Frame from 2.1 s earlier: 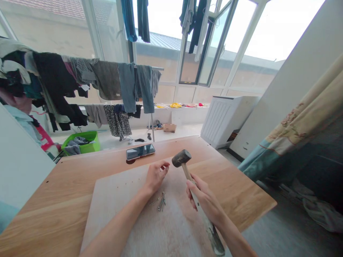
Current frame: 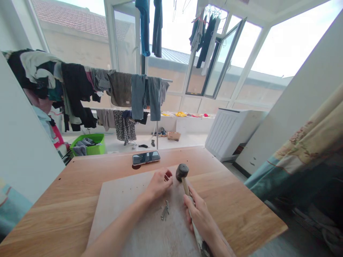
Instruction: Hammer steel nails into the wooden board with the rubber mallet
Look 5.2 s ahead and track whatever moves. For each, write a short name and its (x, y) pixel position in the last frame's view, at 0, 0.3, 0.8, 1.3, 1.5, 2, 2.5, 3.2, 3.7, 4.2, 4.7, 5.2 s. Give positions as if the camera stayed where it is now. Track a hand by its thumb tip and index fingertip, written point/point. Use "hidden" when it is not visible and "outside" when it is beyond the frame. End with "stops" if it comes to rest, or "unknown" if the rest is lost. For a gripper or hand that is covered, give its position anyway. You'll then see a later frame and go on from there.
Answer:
rubber mallet: (189, 200) (190, 200) (189, 199) (190, 200) (190, 200) (189, 200) (190, 197) (182, 202) (194, 208) (193, 208) (194, 209) (187, 204)
steel nail: hidden (170, 205) (177, 193) (165, 176) (165, 176) (166, 178) stops
steel nail: hidden hidden hidden hidden hidden hidden hidden hidden (176, 193) (161, 179) (157, 179) (158, 178)
left hand: (171, 179)/(172, 178) (170, 206)/(170, 202) (172, 200)/(174, 201) (163, 177)/(167, 178) (162, 179)/(169, 173) (166, 178)/(168, 178) (164, 179)/(168, 174) (164, 180)/(168, 176) (175, 216)/(177, 212) (161, 184)/(164, 180) (157, 180)/(158, 180) (157, 181)/(160, 177)
right hand: (183, 193)/(182, 187) (183, 194)/(183, 186) (184, 194)/(184, 187) (184, 194)/(184, 186) (183, 194)/(184, 186) (183, 195)/(183, 188) (184, 191)/(183, 183) (176, 197)/(174, 188) (190, 206)/(190, 195) (189, 205)/(187, 196) (188, 205)/(188, 195) (181, 201)/(179, 190)

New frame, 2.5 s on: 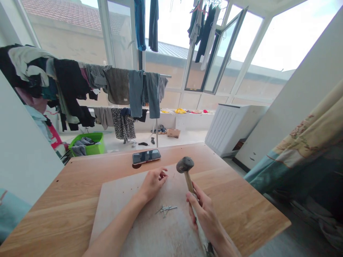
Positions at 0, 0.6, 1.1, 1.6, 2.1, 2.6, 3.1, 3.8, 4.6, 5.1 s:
rubber mallet: (193, 196) (184, 202) (196, 207) (196, 207) (196, 208) (190, 204) (177, 199) (179, 205) (190, 212) (191, 212)
steel nail: hidden hidden (178, 192) (162, 178) (158, 178) stops
steel nail: hidden hidden hidden hidden hidden hidden hidden hidden (173, 208) (157, 183)
left hand: (165, 178)/(169, 173) (165, 179)/(169, 174) (178, 215)/(180, 211) (162, 183)/(165, 179) (158, 179)/(159, 179) (158, 180)/(161, 176) (158, 180)/(162, 176) (159, 181)/(160, 175) (163, 209)/(169, 215) (156, 187)/(159, 188)
right hand: (187, 191)/(185, 181) (179, 197)/(176, 187) (192, 205)/(192, 193) (191, 205)/(189, 194) (190, 204)/(190, 194) (184, 201)/(182, 190) (170, 197)/(172, 183) (174, 204)/(173, 190) (187, 214)/(186, 202) (187, 215)/(186, 201)

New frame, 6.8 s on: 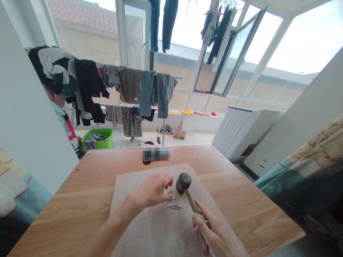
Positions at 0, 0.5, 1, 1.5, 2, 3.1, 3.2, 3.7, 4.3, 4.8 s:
rubber mallet: (195, 210) (195, 211) (195, 211) (195, 211) (182, 201) (197, 211) (197, 211) (198, 212) (193, 210) (166, 202)
steel nail: (171, 200) (174, 188) (155, 177) stops
steel nail: hidden hidden hidden hidden hidden (181, 208) (181, 204) (149, 180) stops
left hand: (169, 192)/(169, 190) (165, 193)/(170, 196) (155, 178)/(155, 179) (154, 180)/(156, 180) (154, 179)/(157, 176) (175, 214)/(178, 216) (173, 213)/(176, 216) (148, 181)/(149, 182) (148, 181)/(149, 179) (147, 182)/(150, 178)
right hand: (192, 213)/(190, 201) (188, 212)/(187, 204) (188, 212)/(186, 204) (188, 211)/(187, 204) (174, 198)/(172, 194) (193, 214)/(189, 206) (193, 213)/(189, 205) (194, 212)/(190, 205) (187, 210)/(184, 204) (157, 199)/(154, 195)

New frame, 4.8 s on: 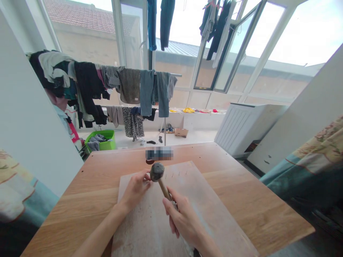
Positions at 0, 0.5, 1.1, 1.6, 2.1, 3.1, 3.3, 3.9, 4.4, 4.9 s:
rubber mallet: (170, 201) (204, 209) (208, 211) (207, 211) (191, 208) (163, 206) (168, 207) (209, 212) stops
steel nail: (180, 207) (180, 207) (146, 185) (148, 180) (147, 180) (144, 182) (145, 182) stops
steel nail: (184, 217) (184, 217) (184, 217) (184, 217) (184, 217) hidden hidden hidden (136, 185) (141, 182)
left hand: (151, 181)/(154, 177) (172, 204)/(175, 207) (145, 187)/(150, 189) (147, 182)/(150, 177) (146, 181)/(147, 177) (142, 184)/(144, 185) (144, 183)/(146, 180) (194, 227)/(193, 229) (135, 186)/(136, 189) (140, 184)/(142, 180)
right hand: (162, 198)/(159, 193) (199, 212)/(195, 204) (201, 213)/(196, 204) (201, 213)/(196, 203) (185, 208)/(181, 200) (156, 203)/(152, 194) (163, 205)/(157, 198) (204, 214)/(200, 205) stops

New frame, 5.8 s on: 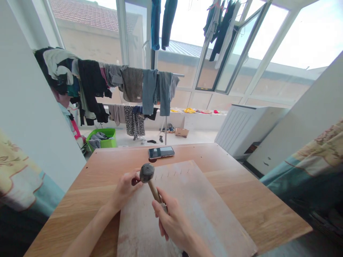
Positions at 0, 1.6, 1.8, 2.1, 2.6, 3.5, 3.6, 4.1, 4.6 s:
rubber mallet: (160, 203) (196, 209) stops
pale wooden board: (174, 210) (226, 198) (236, 196) (222, 201) (175, 206) stops
left hand: (141, 181)/(143, 180) (205, 220)/(203, 203) (218, 211)/(216, 191) (201, 212)/(202, 196) (133, 205)/(135, 198) (151, 176)/(151, 177) (152, 176)/(152, 178) (158, 175)/(159, 177) (162, 172)/(162, 176)
right hand: (150, 199)/(149, 199) (280, 212)/(268, 203) unknown

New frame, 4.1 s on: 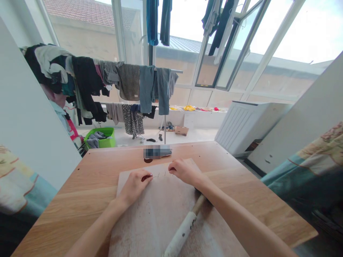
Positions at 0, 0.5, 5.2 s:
right hand: (171, 171)/(170, 175) (165, 171)/(163, 175) unknown

